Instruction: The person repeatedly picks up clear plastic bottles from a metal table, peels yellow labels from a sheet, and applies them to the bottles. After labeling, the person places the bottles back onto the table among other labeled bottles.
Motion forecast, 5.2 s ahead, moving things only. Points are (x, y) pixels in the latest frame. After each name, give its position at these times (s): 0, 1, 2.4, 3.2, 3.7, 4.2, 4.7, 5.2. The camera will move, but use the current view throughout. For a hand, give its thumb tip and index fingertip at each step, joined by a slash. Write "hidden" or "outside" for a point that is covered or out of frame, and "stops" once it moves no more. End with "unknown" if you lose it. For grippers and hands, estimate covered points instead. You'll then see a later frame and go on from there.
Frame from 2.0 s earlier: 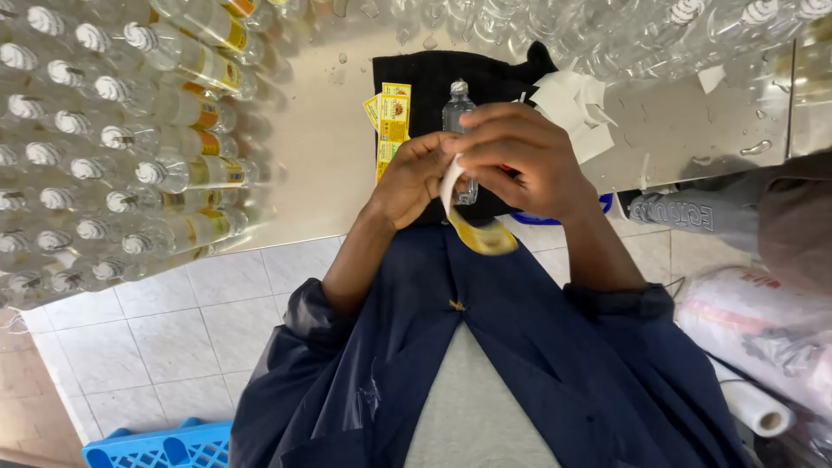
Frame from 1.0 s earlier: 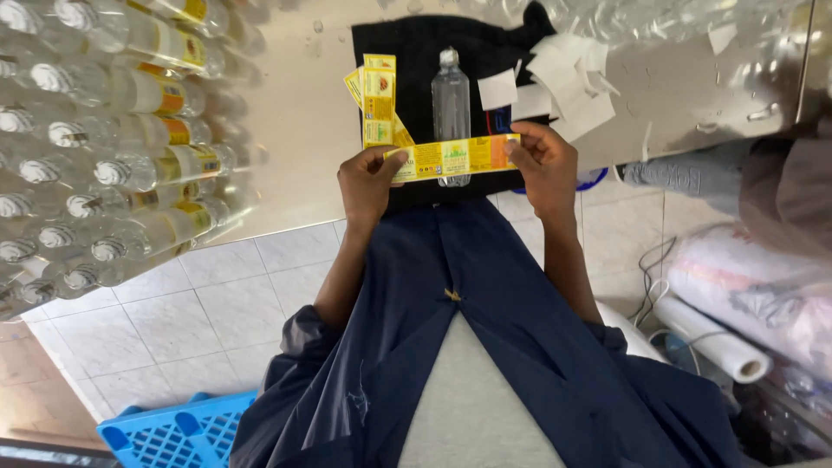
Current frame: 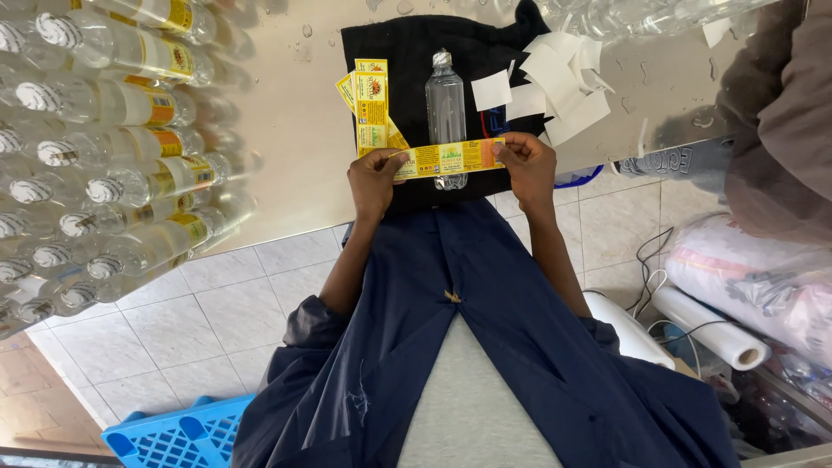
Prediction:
clear plastic bottle with white cap: (446, 121) (486, 110) (470, 154) (360, 153) (204, 146) (154, 125) stops
yellow label: (449, 159) (501, 153) (448, 193) (362, 189) hidden hidden hidden hidden
clear plastic bottle with white cap: hidden hidden hidden hidden hidden hidden outside (380, 113)
yellow label: (372, 107) (372, 107) (372, 107) (372, 107) (372, 107) (372, 107) (345, 140) (272, 164)
left hand: (407, 154)/(402, 151) (502, 170)/(512, 144) (452, 224)/(433, 172) (388, 212)/(356, 173) (278, 219)/(230, 193) (384, 142)/(353, 117) (346, 155)/(333, 134) (272, 168)/(269, 149)
right hand: (489, 144)/(497, 138) (540, 142)/(548, 138) (478, 100)/(466, 86) (316, 127)/(323, 105) (171, 160)/(151, 111) (245, 53)/outside outside (376, 56)/(401, 38)

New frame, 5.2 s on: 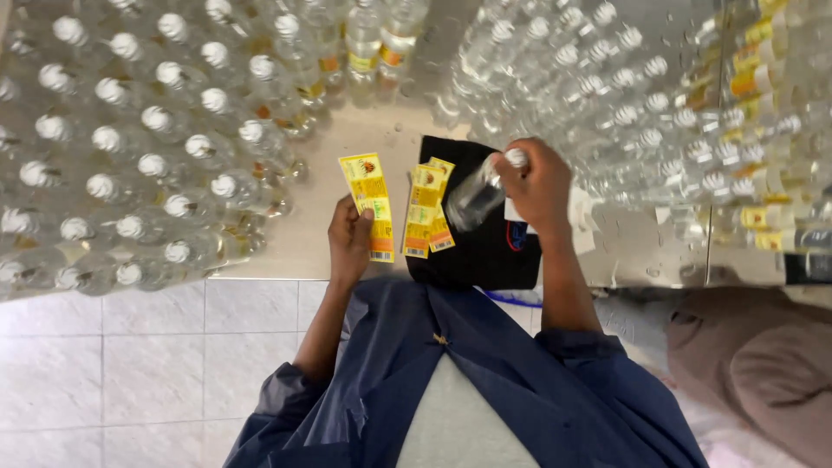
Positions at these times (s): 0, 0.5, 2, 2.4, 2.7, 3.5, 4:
clear plastic bottle with white cap: (484, 192) (492, 224) (519, 223) stops
yellow label: (370, 207) (489, 217) (531, 222) (536, 226) (534, 230) (523, 221) (509, 223)
left hand: (368, 211)/(368, 196) (479, 216)/(484, 234) (512, 246)/(523, 230) (514, 244)/(526, 239) (516, 247)/(524, 243) (523, 250)/(520, 226) (517, 245)/(514, 222)
right hand: (491, 156)/(508, 152) (501, 185)/(504, 177) (514, 251)/(525, 231) (520, 248)/(530, 234) (524, 246)/(527, 239) (533, 247)/(534, 233) (526, 248)/(515, 235)

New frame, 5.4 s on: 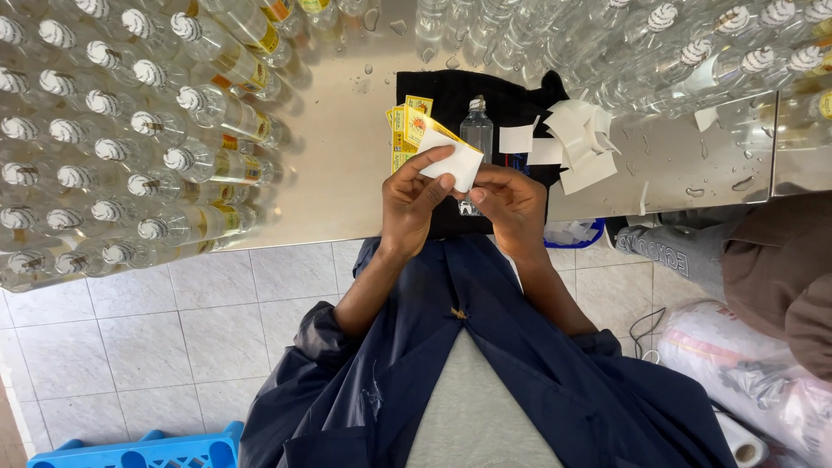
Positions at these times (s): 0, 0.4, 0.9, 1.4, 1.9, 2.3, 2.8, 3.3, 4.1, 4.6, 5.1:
yellow label: (447, 152) (443, 167) (419, 158) (458, 181) (459, 198) (459, 210) (572, 259) (574, 218) (504, 179) (512, 202) (495, 172)
white backing paper piece: hidden (501, 169) (580, 144) hidden hidden hidden hidden hidden hidden hidden hidden
left hand: (449, 180)/(448, 152) (430, 180)/(431, 151) (403, 167)/(413, 145) (435, 179)/(435, 143) (452, 189)/(460, 178) (454, 190)/(461, 193) (512, 120)/(511, 123) (560, 177)/(583, 165) (486, 217)/(484, 176) (497, 184)/(499, 176) (439, 171)/(434, 171)
right hand: (469, 190)/(469, 174) (520, 168)/(522, 169) (603, 152)/(624, 139) (474, 193)/(468, 184) (463, 189)/(455, 183) (465, 202)/(459, 200) (587, 264)/(586, 263) (587, 201)/(574, 187) (547, 182)/(552, 179) (507, 209)/(524, 169) (548, 175)/(563, 160)

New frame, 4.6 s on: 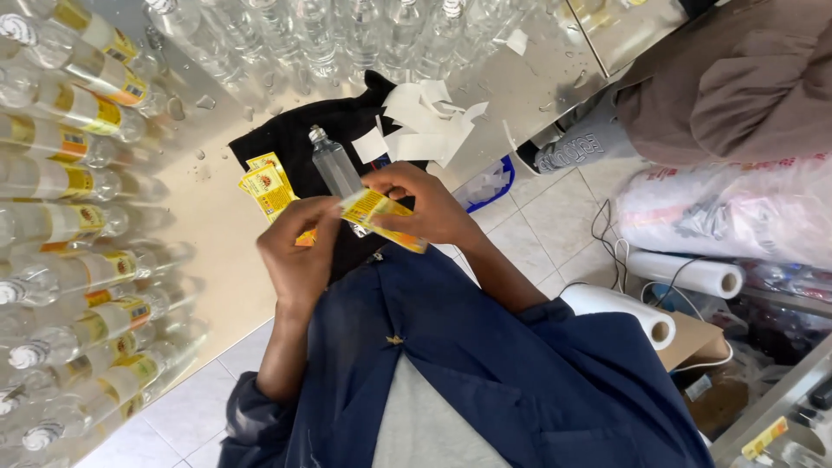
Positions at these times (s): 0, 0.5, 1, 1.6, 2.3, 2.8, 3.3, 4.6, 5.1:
clear plastic bottle with white cap: (338, 175) (338, 175) (338, 175) (338, 175) (373, 164) (357, 171) (385, 187) (218, 243) (73, 236)
yellow label: (368, 214) (354, 189) (360, 202) (359, 202) (401, 180) (390, 187) (364, 224) (217, 271) hidden
left hand: (342, 208)/(337, 201) (301, 217)/(299, 218) (318, 227)/(320, 230) (319, 228)/(322, 232) (371, 206)/(362, 191) (394, 211)/(344, 185) (355, 249)/(392, 223) (256, 271)/(191, 266) (251, 297)/(222, 287)
right hand: (371, 221)/(365, 178) (401, 166)/(407, 146) (396, 175)/(403, 159) (395, 177)/(401, 163) (435, 160)/(442, 146) (416, 164)/(422, 153) (410, 152)/(362, 131) (200, 283)/(164, 242) (72, 262)/(35, 213)

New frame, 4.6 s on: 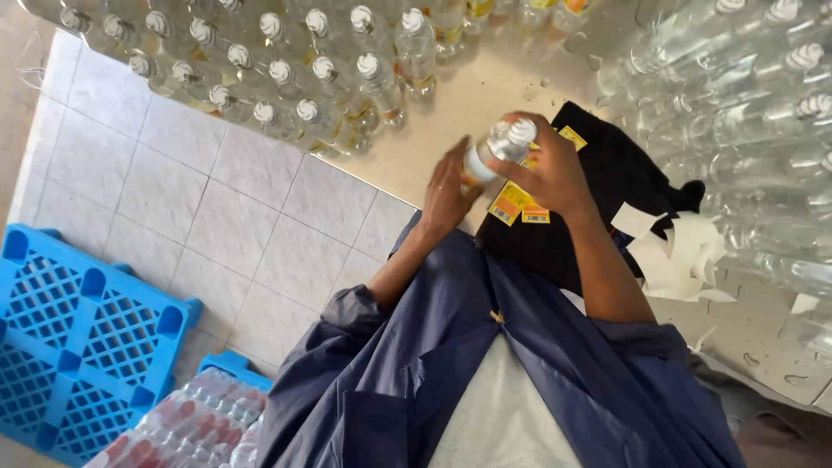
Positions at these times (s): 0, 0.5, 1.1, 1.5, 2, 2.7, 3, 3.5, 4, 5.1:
clear plastic bottle with white cap: (501, 149) (448, 28) (458, 50) stops
clear plastic bottle with white cap: hidden hidden (640, 65) (597, 228) (629, 228) stops
yellow label: (520, 189) (520, 189) (527, 176) (517, 187) (559, 199) (604, 210) (610, 217) (625, 214) (629, 220) (646, 215)
left hand: (482, 188)/(467, 136) (449, 192)/(444, 164) (503, 197)/(508, 170) (514, 190)/(505, 175) (543, 200)/(568, 219) (598, 237)/(619, 221) (604, 251)/(634, 213) (609, 258)/(641, 226) (618, 272)/(649, 229) (620, 271)/(647, 248)
right hand: (489, 165)/(508, 117) (441, 49)/(470, 1) (660, 51)/(685, 40) (621, 171)/(622, 178) (590, 222)/(570, 212) (600, 249)/(631, 224) (625, 239)/(641, 223) (623, 248)/(647, 221) (632, 253)/(647, 230) (644, 256)/(655, 235)

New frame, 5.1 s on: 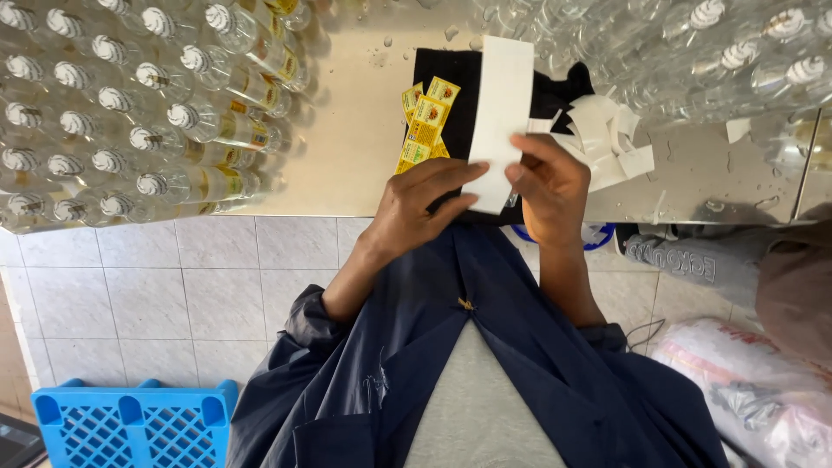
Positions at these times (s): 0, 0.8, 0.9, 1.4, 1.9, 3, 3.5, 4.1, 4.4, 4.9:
yellow label: (499, 125) (472, 144) (479, 144) (470, 155) (446, 119) (499, 114) (481, 136) (495, 149) (486, 148) (454, 165)
left hand: (478, 196)/(485, 163) (470, 183)/(470, 162) (472, 185)/(472, 159) (466, 182)/(467, 171) (468, 177)/(472, 161) (513, 177)/(517, 159) (481, 167)/(502, 153) (495, 190)/(487, 151) (483, 178)/(490, 162) (479, 177)/(497, 152)
right hand: (512, 166)/(514, 141) (481, 181)/(481, 160) (484, 178)/(483, 161) (482, 177)/(483, 166) (496, 155)/(514, 146) (518, 174)/(526, 166) (621, 157)/(637, 142) (514, 179)/(526, 152) (501, 192)/(508, 160) (494, 183)/(495, 170)

